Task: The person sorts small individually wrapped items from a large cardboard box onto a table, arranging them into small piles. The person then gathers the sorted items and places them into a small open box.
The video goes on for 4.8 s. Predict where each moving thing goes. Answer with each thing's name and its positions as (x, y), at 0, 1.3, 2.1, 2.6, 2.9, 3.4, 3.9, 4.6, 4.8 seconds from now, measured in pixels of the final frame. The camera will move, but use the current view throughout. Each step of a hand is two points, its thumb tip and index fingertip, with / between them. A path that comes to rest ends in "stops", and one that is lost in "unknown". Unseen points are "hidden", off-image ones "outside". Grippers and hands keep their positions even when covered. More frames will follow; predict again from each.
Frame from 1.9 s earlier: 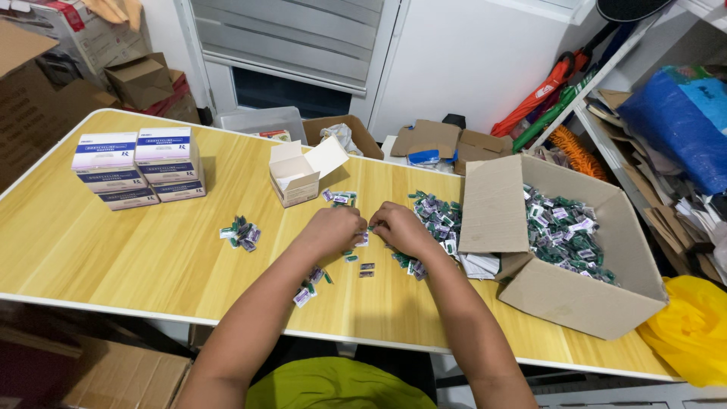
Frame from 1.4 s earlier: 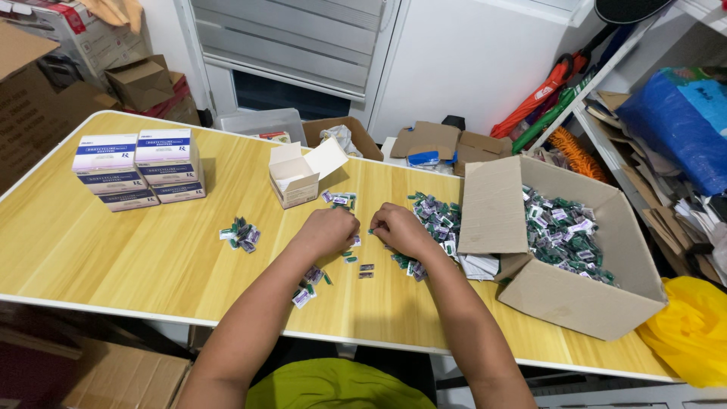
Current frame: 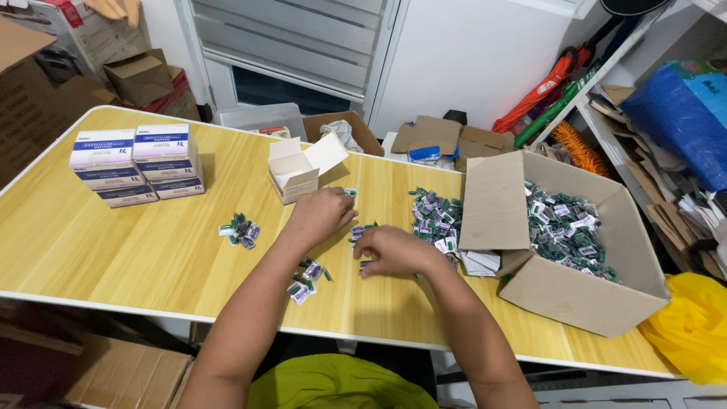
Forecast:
wrapped capsule packet: (369, 262) (369, 262) (369, 262) (369, 262) (369, 262) (369, 262) (369, 262) (367, 258) (372, 243)
right hand: (367, 273)/(363, 258) (411, 245)/(404, 232) (407, 232)/(408, 231) (395, 240)/(390, 228) (394, 224)/(396, 219) (370, 228)/(370, 224) (364, 230)/(362, 227) (369, 254)/(369, 245) (372, 247)/(369, 239)

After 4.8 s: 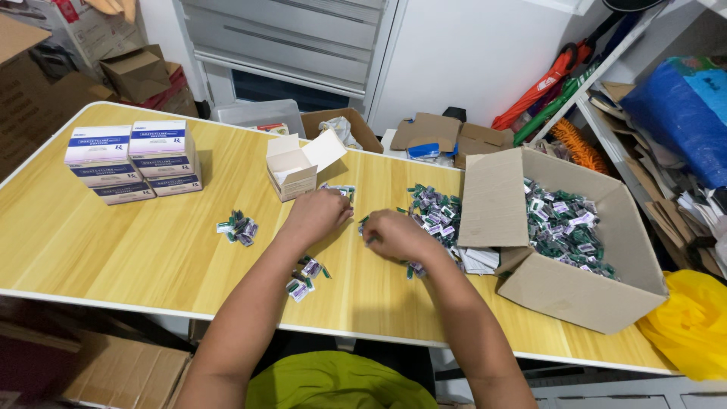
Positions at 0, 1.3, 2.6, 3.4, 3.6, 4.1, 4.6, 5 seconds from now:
small bunch of wrapped green capsules: hidden (370, 228) (365, 245) (365, 245) (366, 246) (360, 245) stops
left hand: (350, 214)/(342, 211) (350, 215)/(342, 212) (349, 216)/(342, 212) (347, 215)/(339, 213) (349, 214)/(340, 212) (346, 211)/(338, 210) (345, 218)/(339, 213) (340, 257)/(345, 231)
right hand: (371, 244)/(368, 236) (397, 247)/(395, 241) (375, 223)/(371, 218) (376, 229)/(369, 215) (381, 271)/(369, 218) (354, 278)/(352, 227) (358, 269)/(349, 229) (364, 265)/(352, 229)

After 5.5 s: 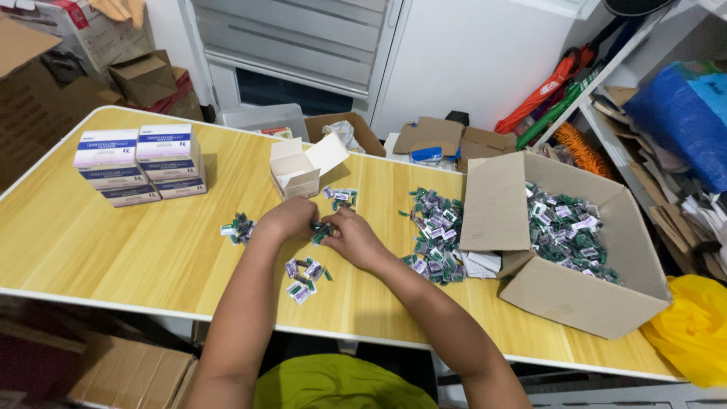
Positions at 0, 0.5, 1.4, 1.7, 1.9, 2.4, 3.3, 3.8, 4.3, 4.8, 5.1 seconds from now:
left hand: (308, 237)/(313, 224) (315, 212)/(311, 210) (363, 237)/(359, 229) (366, 238)/(361, 230) (366, 238)/(361, 231) (364, 239)/(360, 230) (360, 242)/(360, 232) stops
right hand: (323, 245)/(323, 224) (389, 207)/(385, 200) (426, 201)/(423, 198) (425, 208)/(418, 201) (423, 211)/(422, 207) (397, 222)/(394, 218) (382, 228)/(378, 226) (382, 234)/(376, 221) (386, 239)/(382, 226) (412, 229)/(414, 221) (400, 232)/(400, 225)

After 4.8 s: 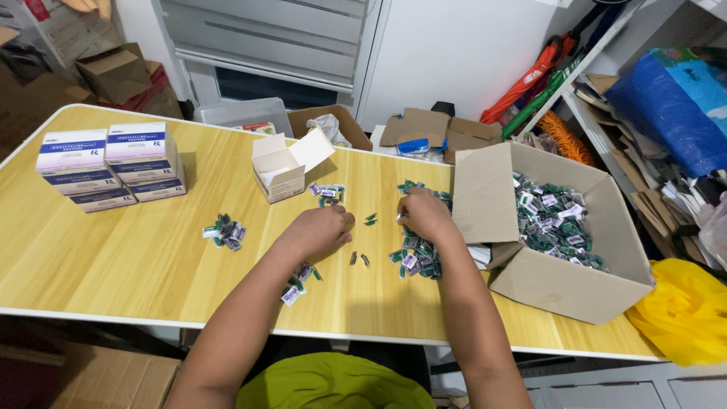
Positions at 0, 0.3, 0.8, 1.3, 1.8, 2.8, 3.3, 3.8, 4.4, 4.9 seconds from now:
white and purple capsule packet: hidden hidden (370, 242) (370, 242) (370, 241) (356, 232) stops
green capsule packet: hidden hidden hidden hidden hidden hidden (392, 248) (373, 237) stops
right hand: (402, 223)/(403, 215) (389, 227)/(389, 220) (384, 226)/(379, 222) (396, 243)/(395, 242) (371, 246)/(373, 234) (401, 225)/(398, 223) (401, 256)/(394, 245) (379, 242)/(376, 234) (408, 240)/(406, 234) (403, 246)/(397, 238)

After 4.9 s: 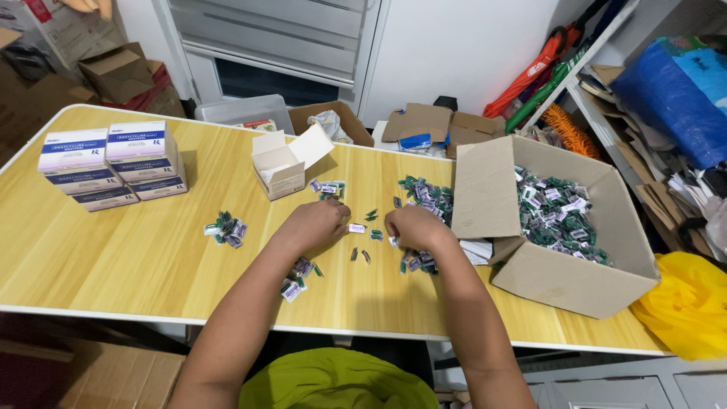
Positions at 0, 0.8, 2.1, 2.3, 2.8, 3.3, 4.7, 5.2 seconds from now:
white and green capsule packet: (393, 241) (353, 208) hidden hidden hidden hidden hidden hidden
left hand: (346, 230)/(341, 221) (341, 227)/(339, 216) (334, 216)/(335, 214) (334, 223)/(335, 219) (344, 226)/(347, 223) (345, 227)/(342, 224) (349, 229)/(342, 225) (352, 220)/(345, 219)
right hand: (404, 241)/(398, 234) (357, 211)/(353, 203) (356, 228)/(352, 222) (354, 229)/(351, 221) (366, 224)/(367, 216) (369, 218)/(367, 215) (394, 216)/(394, 213) (401, 215)/(402, 215)

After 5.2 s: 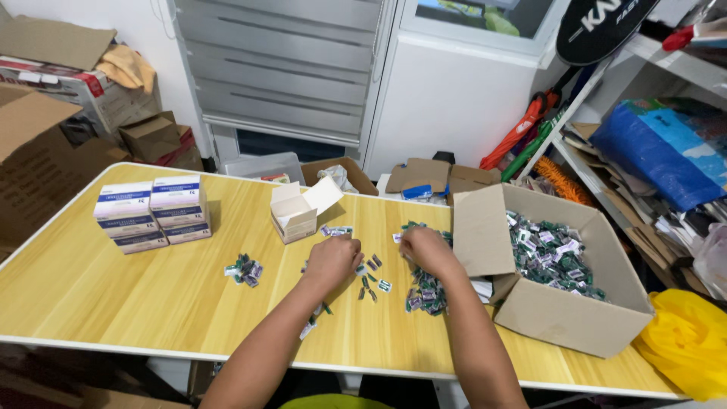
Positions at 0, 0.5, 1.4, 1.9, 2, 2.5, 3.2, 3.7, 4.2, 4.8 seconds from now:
left hand: (360, 256)/(354, 256) (358, 256)/(353, 256) (349, 249)/(347, 247) (348, 248)/(344, 248) (348, 248)/(345, 248) (347, 249)/(344, 248) (348, 251)/(344, 250) stops
right hand: (406, 252)/(407, 252) (405, 245)/(403, 242) (362, 260)/(357, 255) (367, 275)/(365, 268) (366, 277)/(363, 271) (375, 299)/(359, 288) (391, 287)/(387, 280) (380, 282)/(370, 275) (378, 270)/(382, 265) (381, 253)/(378, 250)

